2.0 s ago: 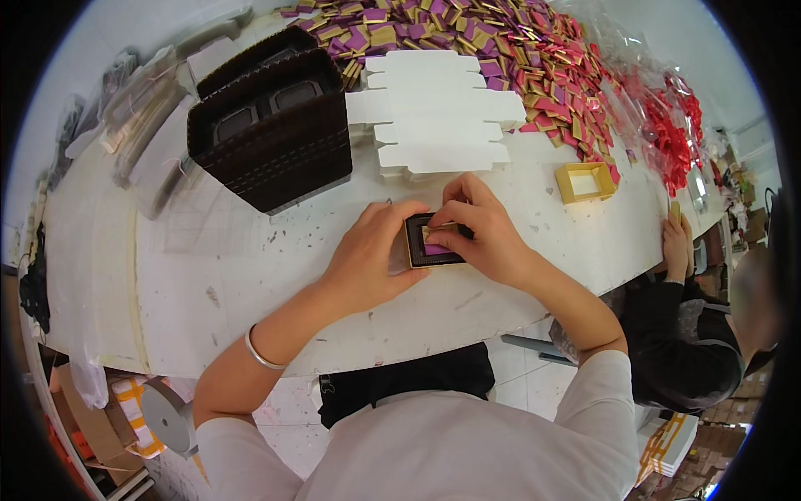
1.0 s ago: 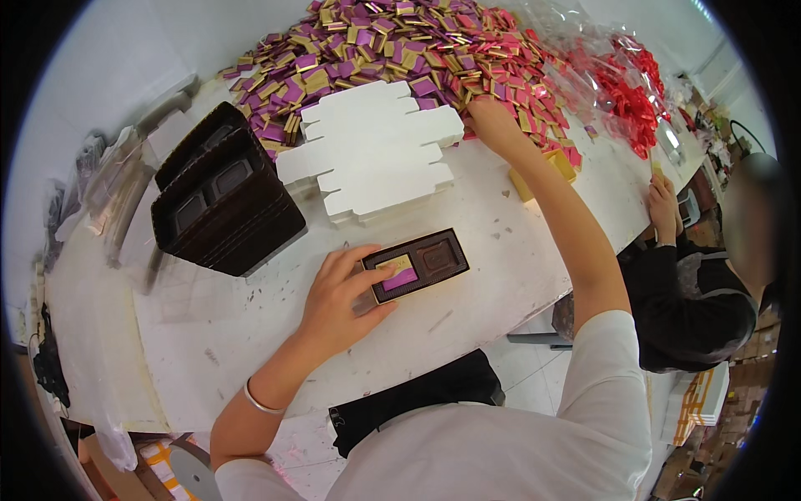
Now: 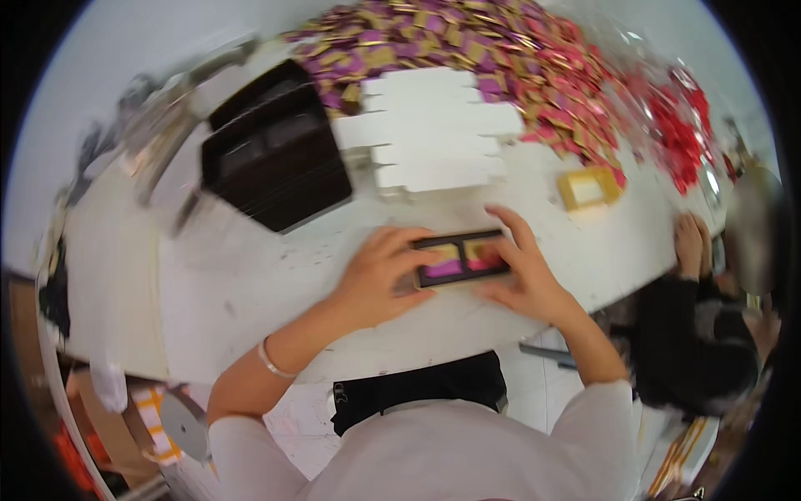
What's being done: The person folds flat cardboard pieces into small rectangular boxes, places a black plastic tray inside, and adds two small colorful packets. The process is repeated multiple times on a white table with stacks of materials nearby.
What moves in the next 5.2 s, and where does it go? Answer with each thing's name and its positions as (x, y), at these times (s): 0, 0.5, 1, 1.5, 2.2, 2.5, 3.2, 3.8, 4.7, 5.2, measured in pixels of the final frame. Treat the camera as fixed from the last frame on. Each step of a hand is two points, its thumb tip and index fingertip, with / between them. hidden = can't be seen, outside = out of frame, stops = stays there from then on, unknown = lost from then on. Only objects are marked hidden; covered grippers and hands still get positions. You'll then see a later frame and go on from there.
gold box with black tray: (459, 258) (609, 236) stops
purple and gold packet: (442, 261) (606, 232) stops
pink and gold packet: (481, 254) (562, 245) (626, 238) stops
gold and white folding box: (429, 129) (429, 129) (429, 129) (429, 125) (439, 314) (443, 320) (438, 304) (456, 318) (458, 315) (449, 322)
left hand: (415, 289)/(424, 255) (390, 324)/(385, 303) (246, 191)/(232, 166) (352, 302)/(357, 295) (429, 357)/(428, 327) (424, 368)/(431, 362) (425, 335)/(420, 329) (412, 314)/(403, 315) (440, 344)/(440, 329) (426, 333)/(431, 302)
right hand: (466, 270)/(476, 247) (614, 256)/(619, 229) (482, 202)/(477, 168) (479, 172)/(470, 159) (484, 331)/(485, 324) (482, 355)/(477, 344) (462, 334)/(469, 332) (489, 377)/(481, 353) (466, 350)/(462, 343) (486, 344)/(469, 339)

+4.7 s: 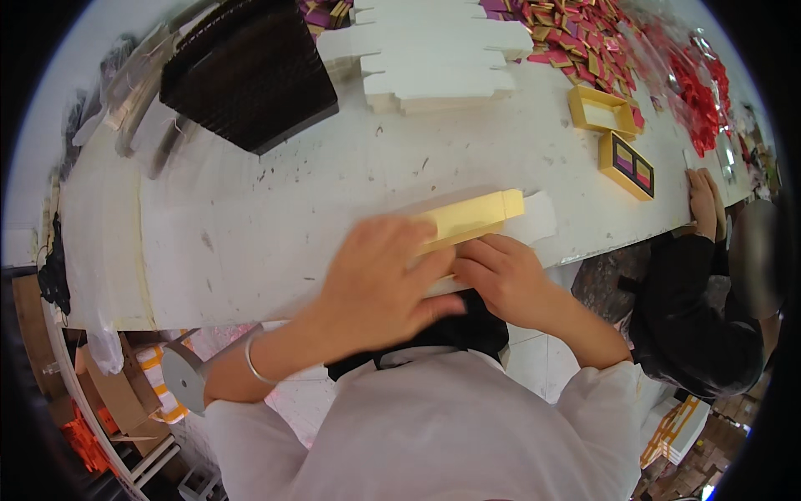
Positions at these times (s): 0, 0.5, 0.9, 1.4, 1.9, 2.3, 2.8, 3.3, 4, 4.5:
gold and white folding box: (457, 235) (447, 244) (452, 240) (451, 241) (439, 226) (440, 225) (443, 220) (459, 231) (429, 210) (419, 201)
left hand: (436, 271)/(437, 253) (419, 255)/(424, 215) (419, 267)/(449, 245) (404, 319)/(424, 294) (439, 289)/(437, 286) (451, 298)/(448, 259) (439, 279)/(441, 259) (410, 294)/(426, 285) (408, 272)/(411, 247) (437, 260)/(428, 256)
right hand: (466, 281)/(462, 272) (489, 275)/(470, 267) (443, 310)/(446, 286) (462, 300)/(475, 285) (476, 291)/(452, 270) (461, 290)/(457, 271) (464, 288)/(456, 265) (482, 283)/(467, 252) (479, 268)/(460, 250) (446, 261)/(450, 249)

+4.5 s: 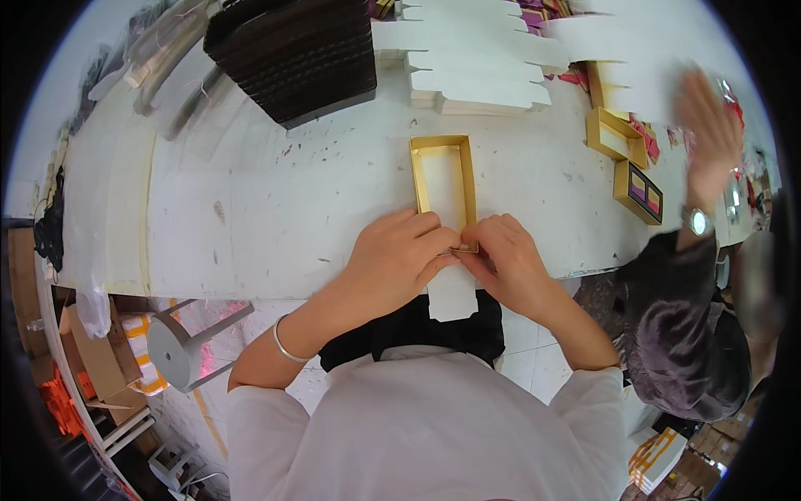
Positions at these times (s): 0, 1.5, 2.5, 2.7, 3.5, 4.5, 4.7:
gold and white folding box: (444, 197) (442, 192) (455, 194) (467, 186) (476, 187) (467, 194) (470, 200)
black plastic tray: hidden hidden (275, 19) (275, 19) (304, 19) (469, 185) (472, 195)
left hand: (452, 258)/(444, 252) (422, 262)/(420, 256) (413, 225)/(426, 162) (426, 225)/(440, 162) (444, 224)/(461, 156) (423, 220)/(441, 148) (424, 225)/(444, 162)
right hand: (460, 260)/(466, 248) (462, 267)/(457, 257) (569, 158)/(575, 136) (585, 71)/(587, 61) (345, 26)/(343, 10) (480, 182)/(469, 160) (485, 196)/(470, 169)

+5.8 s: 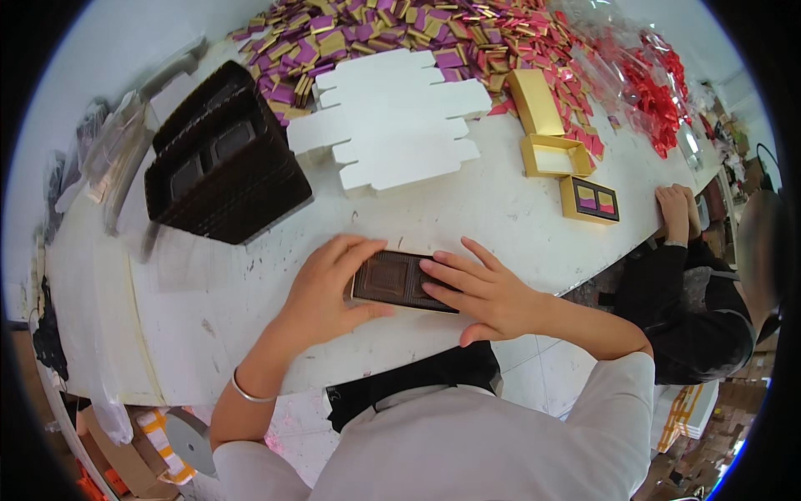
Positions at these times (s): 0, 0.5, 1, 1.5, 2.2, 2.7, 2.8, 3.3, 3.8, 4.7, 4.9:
gold and white folding box: (407, 283) (415, 274) (410, 266) (403, 271) (400, 272) (400, 271) (400, 271) (404, 267) stops
black plastic tray: (407, 279) (414, 273) (413, 263) (408, 268) (405, 268) (405, 266) (405, 267) (409, 263) stops
purple and gold packet: hidden hidden (434, 225) (389, 270) (385, 273) (384, 259) (385, 268) stops
left hand: (391, 314)/(381, 245) (390, 314)/(379, 250) (398, 304)/(377, 246) (403, 302)/(382, 245) (398, 299)/(382, 245) (398, 298)/(382, 245) (398, 299)/(380, 243) (401, 297)/(382, 238) (392, 302)/(376, 245) stops
right hand: (458, 336)/(435, 278) (479, 84)/(476, 71) (458, 224)/(447, 204) (413, 283)/(397, 268) (406, 290)/(402, 268) (381, 258)/(397, 250) (376, 250)/(391, 244) (414, 326)/(402, 266) (497, 115)/(495, 98) (459, 272)/(443, 256) (447, 266)/(434, 252)

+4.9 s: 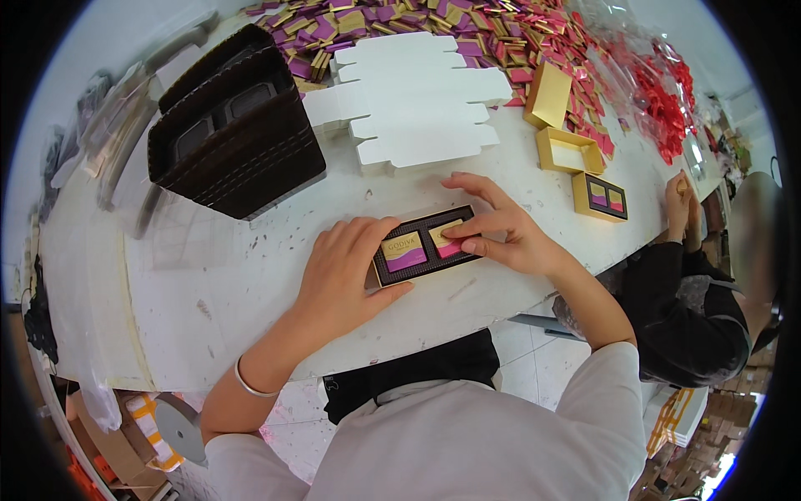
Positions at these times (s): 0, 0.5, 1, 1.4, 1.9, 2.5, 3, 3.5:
gold and white folding box: (427, 248) (445, 259) (569, 178) stops
black plastic tray: (427, 245) (446, 255) (574, 174) stops
purple and gold packet: (403, 252) (422, 259) (556, 170) stops
pink and gold packet: (451, 238) (468, 252) (586, 183) stops
gold and white folding box: hidden hidden hidden hidden hidden (423, 99) (422, 98) (450, 91)
left hand: (403, 286)/(396, 222) (413, 303)/(410, 233) (213, 166)/(196, 143) (203, 150)/(192, 148) (406, 234)/(394, 221) (435, 204)/(426, 177) (423, 168)/(425, 145) (433, 156)/(433, 141)
right hand: (461, 253)/(448, 238) (463, 285)/(464, 247) (573, 199)/(581, 176) (477, 196)/(476, 160) (447, 221)/(448, 209) (491, 218)/(491, 215) (497, 208)/(494, 204) (534, 177)/(550, 161)

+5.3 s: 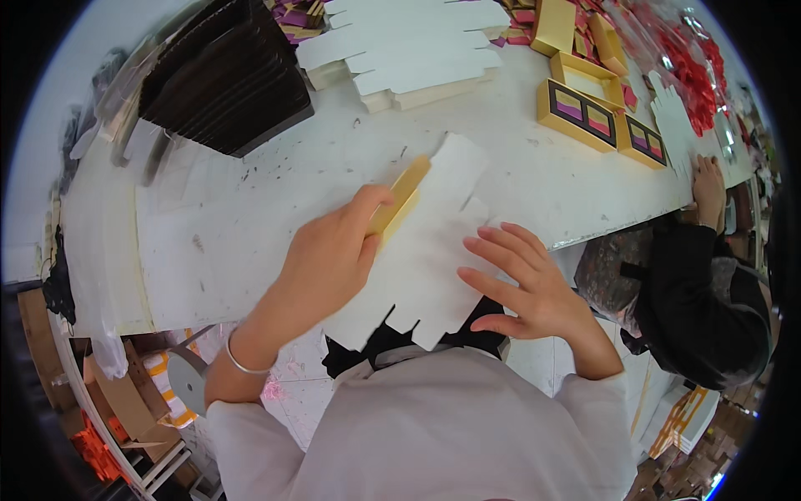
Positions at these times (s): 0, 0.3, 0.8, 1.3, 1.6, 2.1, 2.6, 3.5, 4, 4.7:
gold and white folding box: (413, 244) (417, 236) (419, 233) (421, 244) (431, 235) (436, 229) (426, 225) (425, 211) (448, 221) (419, 242)
left hand: (379, 240)/(384, 212) (392, 208)/(411, 177) (398, 210)/(423, 187) (385, 248)/(418, 221) (410, 303)/(423, 269) (434, 292)/(428, 286) (436, 290)/(431, 284) (435, 295)/(430, 280) (394, 285)/(396, 272) (398, 299)/(401, 261)
right hand: (481, 299)/(463, 268) (449, 272)/(456, 253) (438, 278)/(436, 263) (452, 291)/(446, 281) (456, 303)/(461, 287) (459, 292)/(461, 281) (465, 289)/(444, 272) (454, 286)/(448, 273) (470, 252)/(469, 238) (469, 293)/(450, 263)

